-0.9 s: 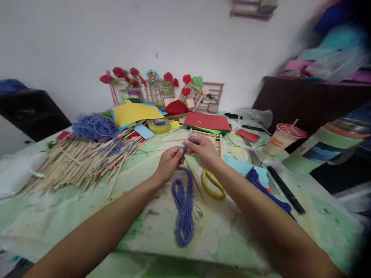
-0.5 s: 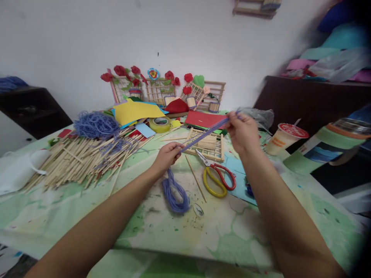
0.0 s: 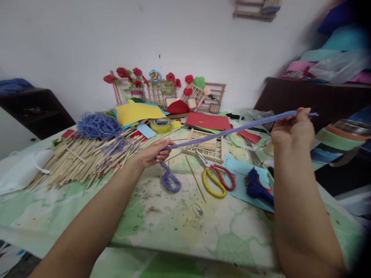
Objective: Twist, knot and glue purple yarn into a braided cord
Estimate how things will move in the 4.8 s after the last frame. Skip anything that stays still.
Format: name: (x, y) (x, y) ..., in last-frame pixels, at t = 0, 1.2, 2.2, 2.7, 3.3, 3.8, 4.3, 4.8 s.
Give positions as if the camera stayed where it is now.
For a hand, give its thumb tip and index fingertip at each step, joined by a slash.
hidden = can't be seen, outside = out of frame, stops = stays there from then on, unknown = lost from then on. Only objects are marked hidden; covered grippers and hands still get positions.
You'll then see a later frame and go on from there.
purple yarn strand bundle: (170, 171) (182, 173) (181, 171) (181, 171) (181, 173) stops
left hand: (171, 139)/(173, 146) (190, 149)/(188, 153) (188, 148)/(187, 153) (189, 148)/(186, 157) (192, 151)/(194, 146) (191, 152)/(189, 158) (189, 148)/(186, 155) (190, 148)/(188, 154)
right hand: (306, 101)/(299, 114) (187, 147)/(188, 146) (188, 146)/(188, 145) (192, 141)/(194, 142) (190, 150)/(189, 153) (190, 150)/(188, 150) (188, 149)/(190, 151) (191, 144)/(193, 149)

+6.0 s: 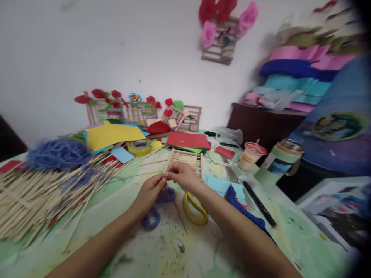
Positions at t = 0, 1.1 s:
right hand: (163, 175)/(167, 176) (241, 151)/(261, 156)

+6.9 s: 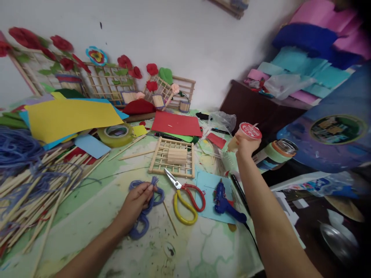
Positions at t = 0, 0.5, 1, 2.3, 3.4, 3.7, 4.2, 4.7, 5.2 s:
purple yarn strand bundle: (145, 207) (145, 208) (145, 209) (143, 211) (139, 204) (138, 203) (138, 202) stops
drink cup with red lid and straw: (246, 135) (245, 140) (245, 145) stops
blue hot glue gun: (224, 204) (224, 204) (224, 204) (233, 194) (187, 212) (187, 211) (190, 208) stops
left hand: (155, 185)/(156, 191) (156, 186)/(157, 192) (156, 186)/(156, 191) (155, 188)/(155, 192) (164, 197)/(163, 205) stops

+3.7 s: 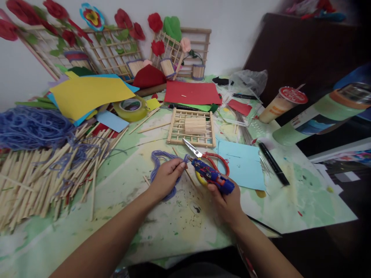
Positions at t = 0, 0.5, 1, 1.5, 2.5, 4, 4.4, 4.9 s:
left hand: (185, 163)/(185, 171) (185, 163)/(185, 171) (185, 164)/(186, 172) (185, 165)/(185, 170) (180, 159)/(183, 165) (177, 163)/(179, 159) stops

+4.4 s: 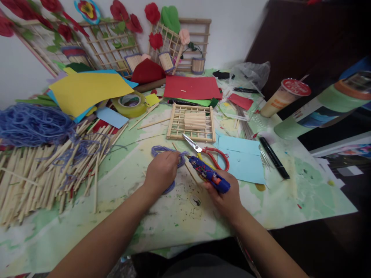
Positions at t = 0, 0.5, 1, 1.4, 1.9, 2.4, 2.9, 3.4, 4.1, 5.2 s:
purple yarn strand bundle: (165, 158) (164, 158) (165, 158) (170, 166) (167, 167) (160, 163) (162, 160) stops
blue hot glue gun: (209, 174) (213, 171) (211, 170) (225, 163) (238, 153) (243, 157) stops
left hand: (178, 158)/(180, 156) (179, 159)/(180, 156) (180, 160)/(181, 156) (176, 150)/(178, 155) (179, 152)/(180, 159) (185, 158)/(184, 164) (190, 162)/(184, 170) (190, 161)/(186, 169) (187, 160)/(188, 163) (188, 159)/(185, 166)
right hand: (204, 180)/(209, 183) (208, 176)/(211, 181) (206, 175)/(209, 179) (220, 167)/(224, 172) (234, 160)/(246, 156) (190, 157)/(191, 161) (191, 160)/(191, 162) (193, 162)/(193, 165) (197, 162)/(196, 164) (196, 158)/(195, 163)

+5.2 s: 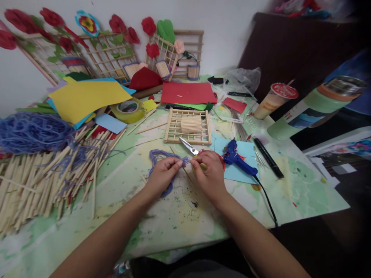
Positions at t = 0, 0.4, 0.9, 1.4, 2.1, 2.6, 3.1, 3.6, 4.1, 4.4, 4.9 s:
purple yarn strand bundle: (160, 164) (161, 166) (161, 165) (161, 165) (160, 164) (160, 165) (160, 166) (161, 164) (164, 168) (168, 173) (168, 174)
left hand: (184, 161)/(182, 169) (187, 171)/(189, 177) (185, 167)/(187, 172) (184, 165)/(185, 169) (187, 168)/(184, 176) (185, 164)/(187, 169) (182, 161)/(182, 168) (187, 169)/(183, 177) (181, 160)/(181, 163) (176, 153)/(174, 158) (177, 154)/(174, 158)
right hand: (192, 160)/(191, 165) (193, 159)/(192, 165) (190, 161)/(190, 168) (196, 156)/(194, 161) (186, 165)/(185, 164) (196, 157)/(192, 160) (225, 148)/(226, 150) (186, 165)/(184, 166) (225, 147)/(233, 130) (210, 150)/(208, 153) (239, 137)/(218, 153)

